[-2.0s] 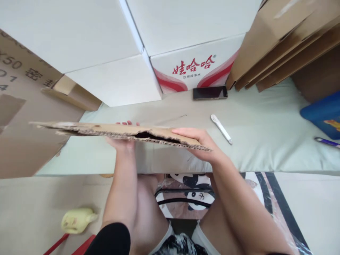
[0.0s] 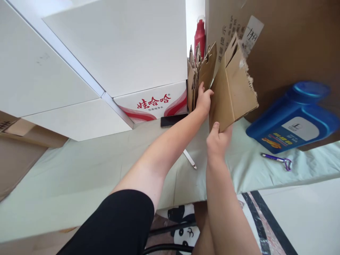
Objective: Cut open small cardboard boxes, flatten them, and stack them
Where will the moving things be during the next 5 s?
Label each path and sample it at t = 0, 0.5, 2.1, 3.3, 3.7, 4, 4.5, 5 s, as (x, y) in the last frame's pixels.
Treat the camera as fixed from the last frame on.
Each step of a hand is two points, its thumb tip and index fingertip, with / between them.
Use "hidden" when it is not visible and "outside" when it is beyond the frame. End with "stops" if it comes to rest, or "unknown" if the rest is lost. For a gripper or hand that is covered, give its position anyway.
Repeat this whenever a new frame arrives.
flattened brown cardboard box: (232, 89) (232, 83) (226, 78) hidden hidden hidden (233, 97) (233, 97)
bunch of flattened cardboard boxes: (199, 74) (197, 76) (200, 83) hidden hidden hidden hidden hidden
small taped cardboard box: (32, 132) (32, 132) (32, 132) (32, 132) (23, 156) (29, 159) (93, 164) (113, 171)
left hand: (211, 93)/(203, 83) (203, 103)/(197, 109) unknown
right hand: (216, 122)/(218, 116) (210, 102)/(211, 95) (212, 118)/(222, 101) (50, 181)/(42, 173) outside (3, 187)/outside (65, 191)/(75, 190) (114, 182)/(118, 183)

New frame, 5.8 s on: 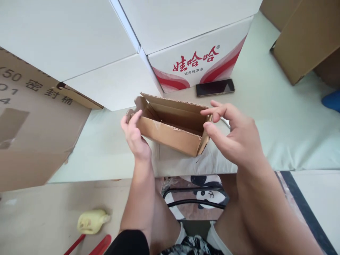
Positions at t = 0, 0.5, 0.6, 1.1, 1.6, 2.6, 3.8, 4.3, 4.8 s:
small taped cardboard box: (173, 127) (158, 120) (155, 121) (158, 127) (165, 124) (167, 126) (170, 140) (165, 141) (175, 137)
left hand: (133, 129)/(137, 112) (130, 145)/(137, 133) (129, 151)/(137, 137) (142, 132)/(135, 125) (149, 126)/(138, 119) (143, 125)/(143, 117) (138, 123)/(147, 128) (142, 126)/(150, 132) unknown
right hand: (207, 124)/(216, 129) (201, 114)/(200, 112) (199, 115)/(196, 113) (190, 122)/(185, 128) (200, 129)/(209, 100) (184, 153)/(183, 133) (208, 127)/(196, 102) (188, 145)/(191, 106) (202, 126)/(203, 109)

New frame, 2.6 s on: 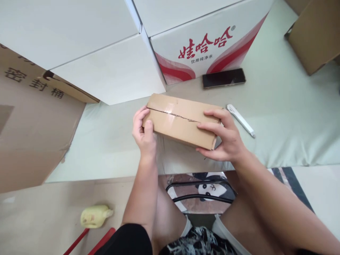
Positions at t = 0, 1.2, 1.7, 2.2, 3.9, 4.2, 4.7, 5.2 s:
small taped cardboard box: (182, 120) (183, 134) (184, 135) (190, 131) (190, 135) stops
white utility knife: (241, 120) (241, 120) hidden hidden (226, 127) (219, 127) (216, 129) (215, 128)
left hand: (150, 120)/(148, 111) (142, 117)/(152, 123) (147, 120)/(156, 128) unknown
right hand: (196, 150)/(196, 129) (230, 121)/(211, 93) (211, 142)/(210, 96) (217, 120)/(217, 101) (217, 128)/(237, 118) (205, 132)/(228, 120) (198, 135)/(216, 126) (198, 134)/(217, 124)

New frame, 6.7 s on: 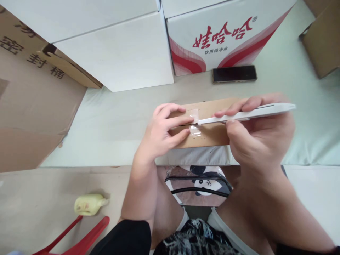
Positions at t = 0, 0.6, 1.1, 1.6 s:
white utility knife: (247, 115) (256, 116) (263, 114) (266, 98)
left hand: (189, 129)/(193, 121) (189, 129)/(194, 121) (190, 130)/(194, 121) (158, 115)/(158, 100)
right hand: (224, 117)/(243, 115) (230, 118)/(254, 120) (244, 117)/(271, 114) (250, 105)/(249, 103)

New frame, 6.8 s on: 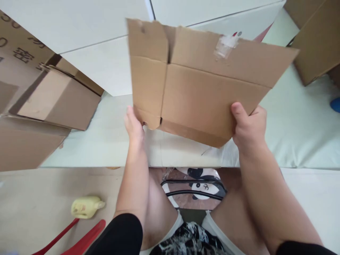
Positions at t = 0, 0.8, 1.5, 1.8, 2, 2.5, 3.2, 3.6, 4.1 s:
small taped cardboard box: (199, 84) (207, 49) outside outside outside (295, 8) outside outside outside
left hand: (130, 102)/(140, 112) (148, 99)/(161, 100) (281, 114)/(261, 104) (319, 75)/(298, 90) (291, 63)/(277, 74) (284, 45)/(272, 51) (304, 45)/(285, 70) (207, 115)/(194, 133) (127, 118)/(133, 132)
right hand: (231, 104)/(230, 105) (223, 116)/(223, 125) (305, 84)/(296, 75) unknown

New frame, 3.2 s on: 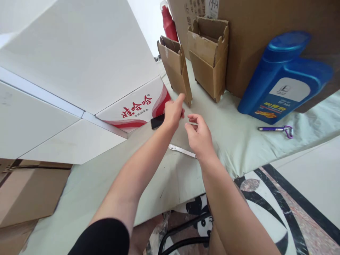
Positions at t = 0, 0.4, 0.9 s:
small taped cardboard box: (175, 69) (168, 75) (168, 75)
left hand: (183, 95)/(184, 111) (139, 169)/(137, 188) (78, 198)/(83, 212)
right hand: (186, 124)/(187, 118) (178, 131)/(178, 125) (142, 168)/(149, 159)

